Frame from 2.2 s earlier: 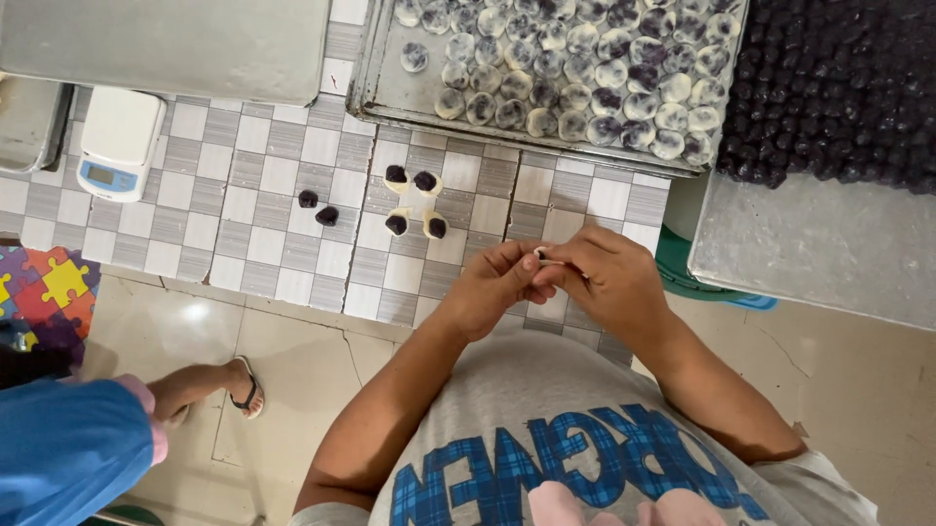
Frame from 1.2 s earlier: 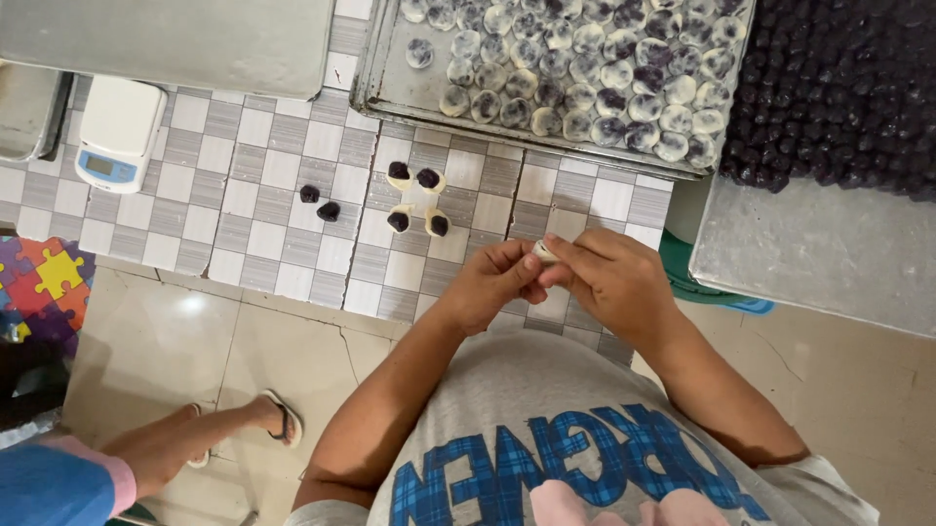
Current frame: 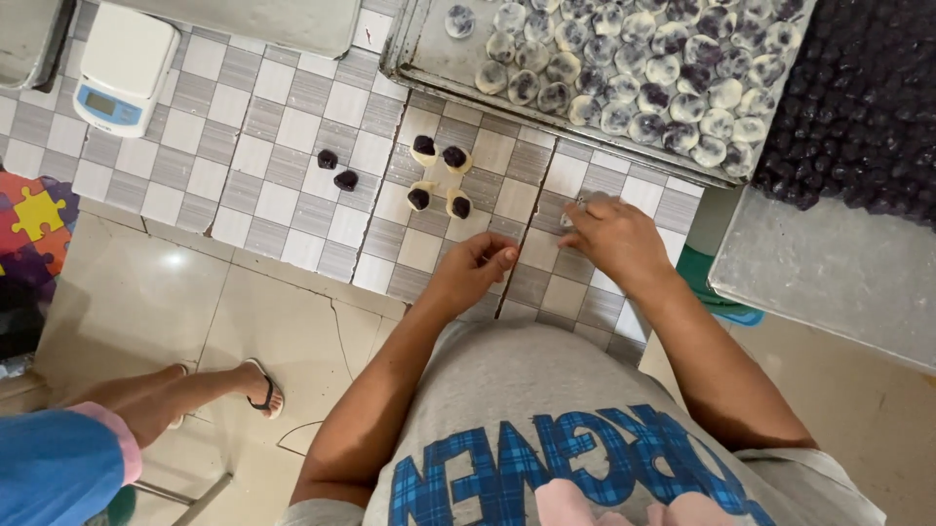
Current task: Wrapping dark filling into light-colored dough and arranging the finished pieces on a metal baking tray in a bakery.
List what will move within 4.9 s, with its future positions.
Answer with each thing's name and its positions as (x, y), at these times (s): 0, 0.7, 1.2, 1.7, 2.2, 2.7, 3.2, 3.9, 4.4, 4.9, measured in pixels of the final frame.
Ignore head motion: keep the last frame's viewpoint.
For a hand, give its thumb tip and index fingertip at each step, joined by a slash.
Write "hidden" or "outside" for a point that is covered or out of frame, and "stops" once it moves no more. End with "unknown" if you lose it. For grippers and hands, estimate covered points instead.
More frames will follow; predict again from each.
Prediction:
filled dough piece: (567, 221) (571, 218) (568, 219) (566, 219) (568, 224) (487, 103) (431, 50) stops
filled dough piece: (455, 158) (455, 158) (455, 158) (455, 158) (455, 158) (455, 158) (454, 156) (385, 145) (478, 199) (586, 275)
left hand: (515, 249)/(515, 251) (512, 250)/(513, 249) (506, 247)/(507, 246) (507, 246)/(507, 244) (499, 271)/(501, 263) (394, 232)/(406, 225) (345, 160)/(359, 152) (387, 162)/(402, 135) (463, 219)/(476, 180) (573, 281)/(575, 242)
right hand: (565, 237)/(568, 206) (577, 200)/(590, 173) (535, 180)/(562, 123) (567, 225)/(583, 201) (566, 228)/(561, 210) (483, 92)/(466, 88) (459, 164)/(480, 140) (402, 172)/(407, 136) (479, 208)/(487, 179) (588, 285)/(613, 241)

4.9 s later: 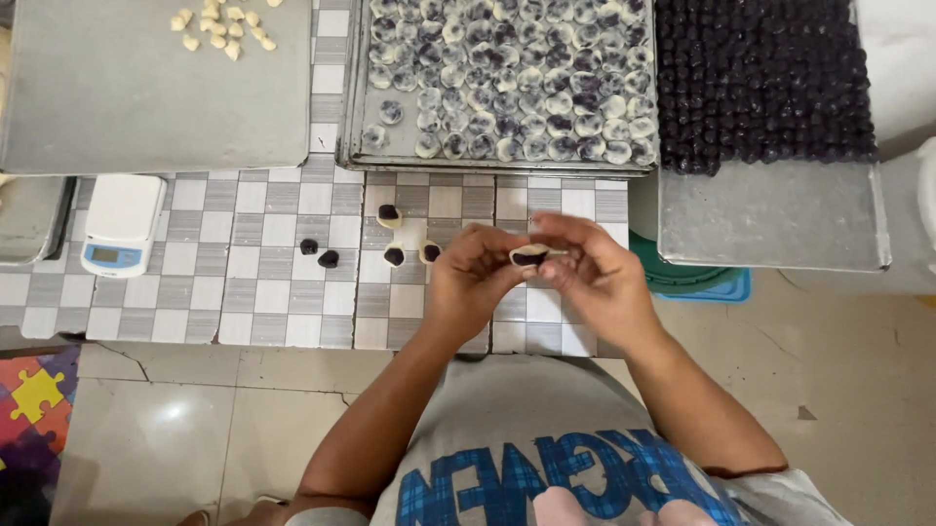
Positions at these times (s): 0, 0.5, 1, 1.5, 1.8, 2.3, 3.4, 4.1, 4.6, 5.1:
filled dough piece: (529, 256) (537, 248) (534, 224) (533, 244) (540, 250) (542, 248) (548, 255) (545, 262) (421, 117) (397, 149)
left hand: (528, 269)/(519, 239) (539, 253)/(532, 230) (541, 263)/(519, 219) (496, 285)/(469, 245) (494, 285)/(468, 247) (499, 287)/(477, 251) (495, 281)/(480, 251) (456, 305)/(443, 277) (361, 290)/(359, 262) (340, 251)/(343, 223)
right hand: (537, 266)/(543, 225) (556, 244)/(536, 228) (545, 239)/(536, 210) (549, 259)/(522, 243) (542, 264)/(536, 246) (546, 269)/(538, 257) (548, 256)/(549, 201) (552, 269)/(550, 257) (409, 120)/(399, 114) (429, 271)/(431, 239)

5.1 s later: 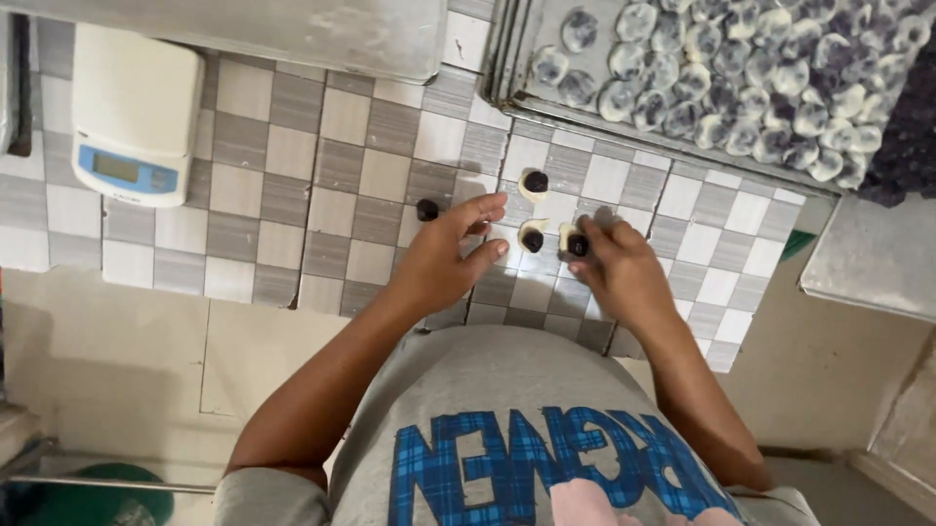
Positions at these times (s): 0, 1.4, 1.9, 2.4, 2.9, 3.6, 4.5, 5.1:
filled dough piece: (575, 244) (772, 345) (803, 366) (784, 363) (777, 341) (738, 295) (718, 274) (707, 262)
left hand: (504, 247)/(504, 202) (754, 376)/(778, 363) (793, 384)/(808, 372) (773, 371)/(781, 346) (742, 350)/(731, 299) (722, 322)/(705, 283) (687, 294)/(673, 263) (670, 303)/(656, 277)
right hand: (574, 263)/(583, 223) (754, 339)/(779, 318) (792, 359)/(808, 351) (797, 371)/(805, 365) (784, 348)/(780, 343) (756, 303)/(736, 302) (723, 247)/(741, 205) (716, 263)/(736, 219)

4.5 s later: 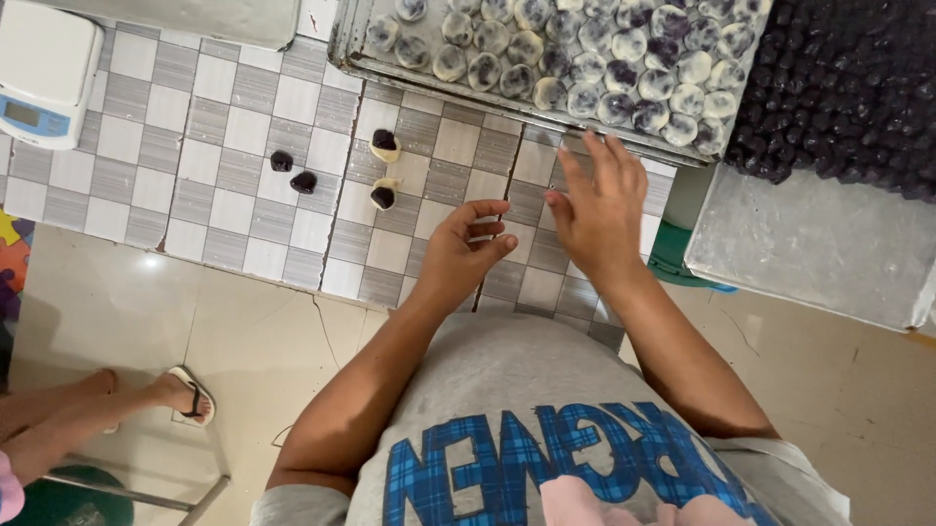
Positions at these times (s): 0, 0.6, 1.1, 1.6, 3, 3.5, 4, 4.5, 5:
filled dough piece: (566, 232) (570, 229) (568, 229) (567, 228) outside outside outside outside outside
filled dough piece: (411, 6) (411, 6) (411, 6) (411, 6) (410, 10) (436, 2) outside stops
left hand: (516, 242)/(505, 211) (493, 248)/(484, 223) (468, 263)/(458, 231) (378, 228)/(370, 194) (274, 41)/(279, 1) outside outside outside outside
right hand: (545, 191)/(562, 150) (575, 228)/(594, 183) (570, 233)/(584, 221) (568, 241)/(581, 227) (407, 28)/(420, 5) (443, 3)/outside (391, 23)/outside (423, 78)/(448, 28) (346, 11)/outside

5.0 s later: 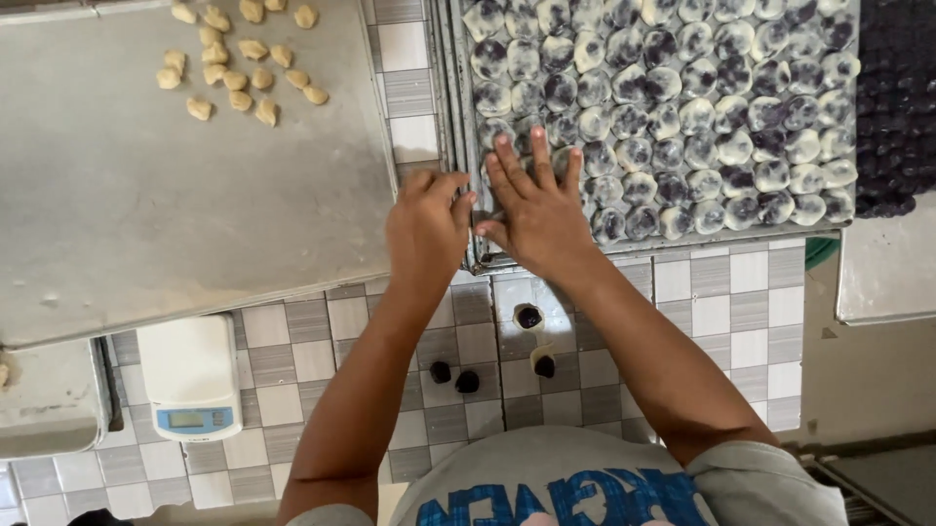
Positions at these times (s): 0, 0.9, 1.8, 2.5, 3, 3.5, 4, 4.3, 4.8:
filled dough piece: (503, 222) (504, 209) (492, 201) (499, 209) stops
filled dough piece: (535, 236) (534, 239) hidden hidden (535, 206) stops
filled dough piece: (528, 316) (528, 316) (528, 316) (528, 316) (525, 317) (573, 395) (733, 439) (798, 444) (839, 452)
left hand: (473, 196)/(467, 183) (500, 199)/(495, 193) (503, 245)/(509, 197) (451, 279)/(442, 231) (504, 371)/(503, 334) (582, 409)/(576, 374) (728, 457)/(711, 412) (781, 463)/(778, 439) (837, 459)/(819, 432)
right hand: (470, 230)/(489, 159) (530, 254)/(544, 231) (510, 253)/(532, 189) (503, 277)/(519, 207) (519, 321)/(528, 305) (576, 412)/(576, 391) (727, 459)/(743, 425) (796, 456)/(822, 439) (864, 462)/(892, 436)

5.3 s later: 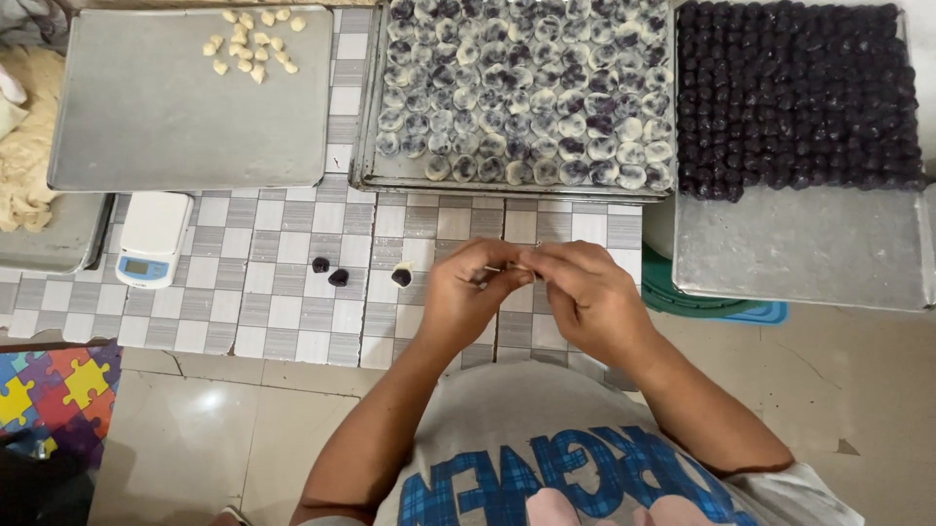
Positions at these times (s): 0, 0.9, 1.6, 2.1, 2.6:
filled dough piece: (522, 267) (529, 257) (556, 270) (557, 271) hidden
left hand: (529, 272)/(522, 247) (523, 259)/(528, 240) (515, 288)/(508, 268) (514, 289)/(506, 268) (505, 281)/(503, 265)
right hand: (546, 269)/(525, 252) (541, 262)/(524, 238) (550, 289)/(563, 266) (554, 294)/(546, 257) (536, 248)/(546, 201)

